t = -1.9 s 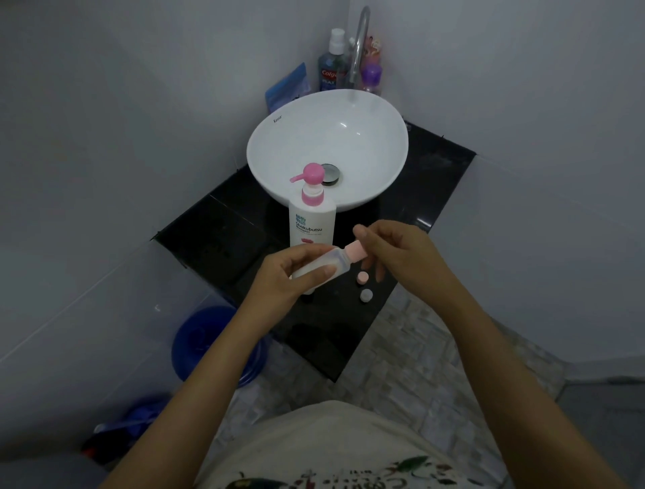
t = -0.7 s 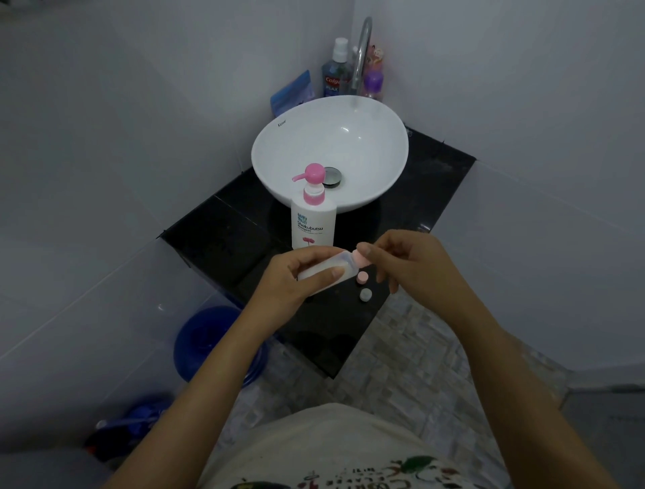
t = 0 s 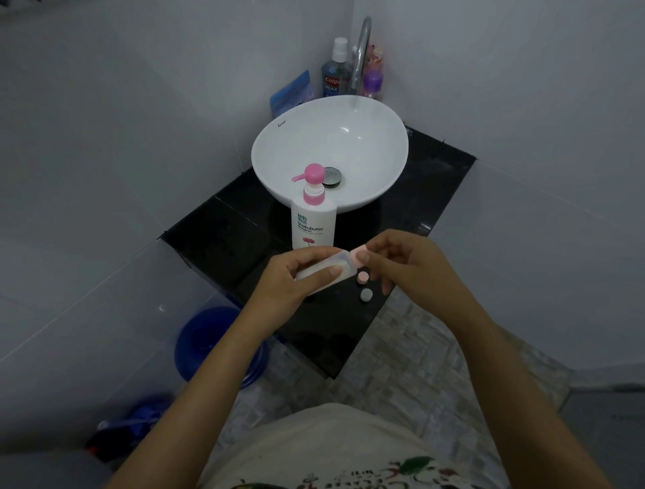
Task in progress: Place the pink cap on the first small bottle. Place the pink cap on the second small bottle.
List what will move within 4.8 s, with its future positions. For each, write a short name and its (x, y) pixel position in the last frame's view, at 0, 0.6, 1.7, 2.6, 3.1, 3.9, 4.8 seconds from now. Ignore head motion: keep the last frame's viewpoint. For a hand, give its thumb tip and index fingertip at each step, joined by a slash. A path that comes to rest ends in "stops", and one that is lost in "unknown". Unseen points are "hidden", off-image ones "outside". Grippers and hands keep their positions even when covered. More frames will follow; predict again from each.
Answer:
small translucent bottle: (326, 270) (328, 273) (343, 275) (332, 282) stops
small pink cap: (359, 256) (360, 259) (357, 257) (333, 268) (333, 268) (333, 268) hidden
small pink cap: (363, 277) (363, 277) hidden hidden (362, 278) (363, 251) (341, 267)
left hand: (337, 268)/(344, 247) (336, 272)/(343, 250) (320, 279)/(317, 251) (310, 278)/(311, 251) (313, 272)/(311, 259) (309, 268)/(306, 243) (319, 285)/(324, 263)
right hand: (360, 251)/(359, 251) (360, 259)/(354, 253) (351, 254)/(352, 248) (333, 268)/(340, 247) (362, 271)/(368, 266) (362, 248)/(366, 244) (344, 270)/(341, 259)

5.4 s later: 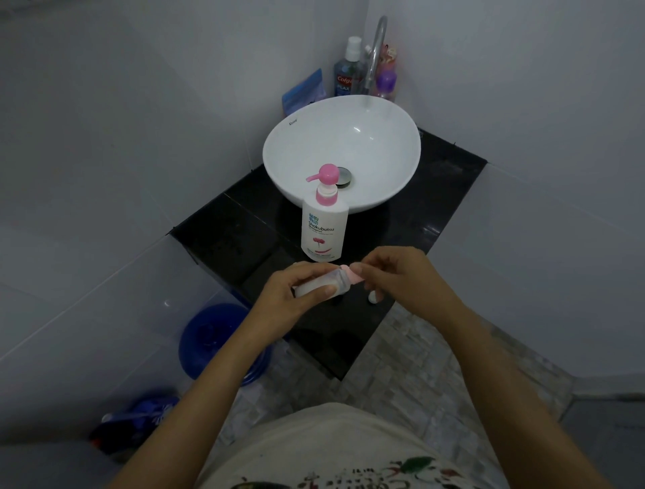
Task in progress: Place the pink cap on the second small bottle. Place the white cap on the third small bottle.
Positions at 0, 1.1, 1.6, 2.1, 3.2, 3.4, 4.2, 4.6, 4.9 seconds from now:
small translucent bottle: (296, 276) (296, 276) (296, 276) (296, 276) (296, 276) (296, 276) (297, 277) (290, 273) (277, 269)
small pink cap: (354, 273) (355, 276) (354, 276) (355, 272) (337, 265) (326, 265) (320, 268) stops
left hand: (334, 287)/(338, 264) (335, 289)/(343, 266) (332, 288)/(338, 265) (333, 285)/(340, 263) (309, 283)/(305, 260) (286, 288)/(283, 269) (297, 285)/(294, 263) (292, 281)/(290, 263) (279, 276)/(276, 255)
right hand: (352, 265)/(355, 273) (353, 267)/(355, 271) (353, 280)/(349, 265) (353, 274)/(350, 265) (332, 264)/(333, 253) (323, 263)/(323, 253) (348, 254)/(353, 241) (370, 293)/(376, 284) (370, 295)/(375, 293)

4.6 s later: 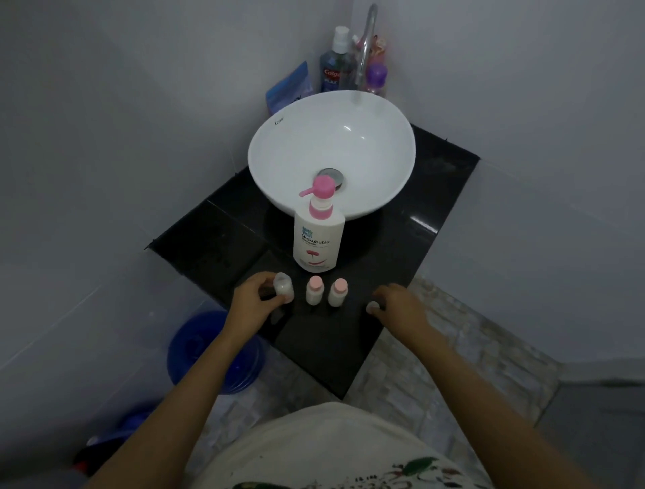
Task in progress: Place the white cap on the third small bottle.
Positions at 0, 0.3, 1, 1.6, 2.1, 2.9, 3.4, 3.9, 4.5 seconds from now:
small translucent bottle: (284, 288) (270, 288) (320, 297) (330, 313) (330, 309) (329, 313) (329, 311) (323, 304) (311, 302)
small white cap: (373, 308) (370, 309) (372, 272) (372, 305) (371, 301) (372, 308) (370, 306) (361, 296) (337, 288)
left hand: (286, 298)/(283, 277) (273, 296)/(268, 274) (325, 299)/(328, 270) (337, 319)/(342, 293) (336, 313)/(344, 290) (336, 317)/(342, 291) (338, 317)/(342, 289) (329, 310)/(336, 281) (321, 311)/(317, 280)
right hand: (369, 306)/(374, 295) (369, 306)/(373, 303) (375, 272)/(369, 248) (367, 286)/(373, 302) (367, 288)/(370, 296) (370, 289)/(366, 291) (365, 293)/(363, 298) (359, 291)/(353, 283) (332, 291)/(332, 272)

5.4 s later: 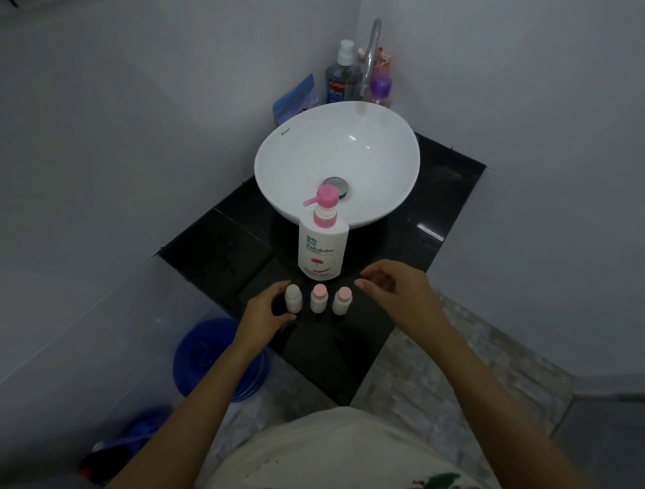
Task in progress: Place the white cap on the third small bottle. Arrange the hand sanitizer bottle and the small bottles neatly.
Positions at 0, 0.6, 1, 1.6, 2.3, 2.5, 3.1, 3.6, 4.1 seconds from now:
white pump bottle with pink pump: (322, 242) (322, 242) (319, 244) (225, 211) (171, 202) stops
left hand: (293, 318)/(290, 282) (308, 258)/(306, 232) (305, 259)/(306, 238) (219, 231)/(208, 213) (172, 218)/(157, 212) (173, 215)/(157, 209) (188, 231)/(178, 225) (294, 309)/(294, 277) (292, 308)/(296, 292)
right hand: (357, 280)/(360, 274) (336, 263)/(342, 247) (334, 258)/(338, 254) (248, 218)/(249, 212) (194, 203)/(184, 195) (196, 200)/(184, 191) (210, 200)/(215, 197) (314, 301)/(322, 274) (318, 302)/(325, 292)

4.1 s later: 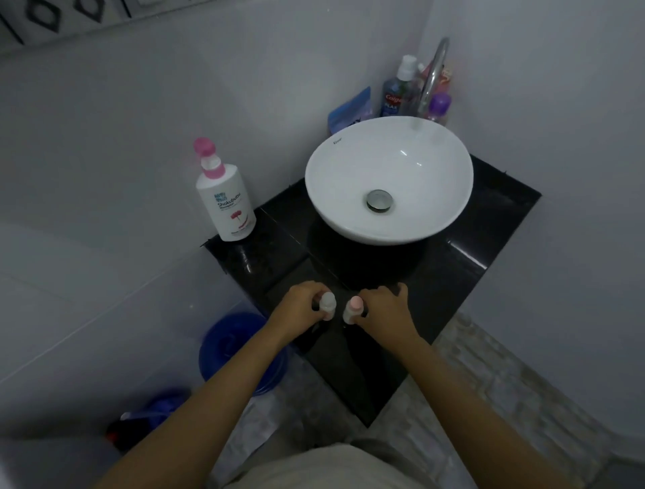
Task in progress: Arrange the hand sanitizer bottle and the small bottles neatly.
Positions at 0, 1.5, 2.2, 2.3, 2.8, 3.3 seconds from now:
small translucent bottle: (375, 319) (375, 319) (375, 319) (375, 319) (373, 320) (338, 281)
small translucent bottle: (352, 313) (251, 233) stops
small translucent bottle: (326, 310) (238, 241) stops
small pink cap: (381, 310) (381, 310) (381, 310) (381, 310) (380, 311) (341, 268)
small pink cap: (356, 302) (245, 220) stops
small white cap: (328, 298) (234, 230) stops
left hand: (327, 317)/(332, 301) (245, 243)/(235, 235) (280, 290)/(273, 274) (301, 315)/(297, 297) (306, 353)/(301, 328) (309, 343)/(305, 327)
right hand: (353, 314)/(361, 305) (250, 230)/(251, 225) (320, 248)/(325, 233) (347, 262)/(354, 248) (376, 321)/(384, 304) (338, 282)/(339, 273)

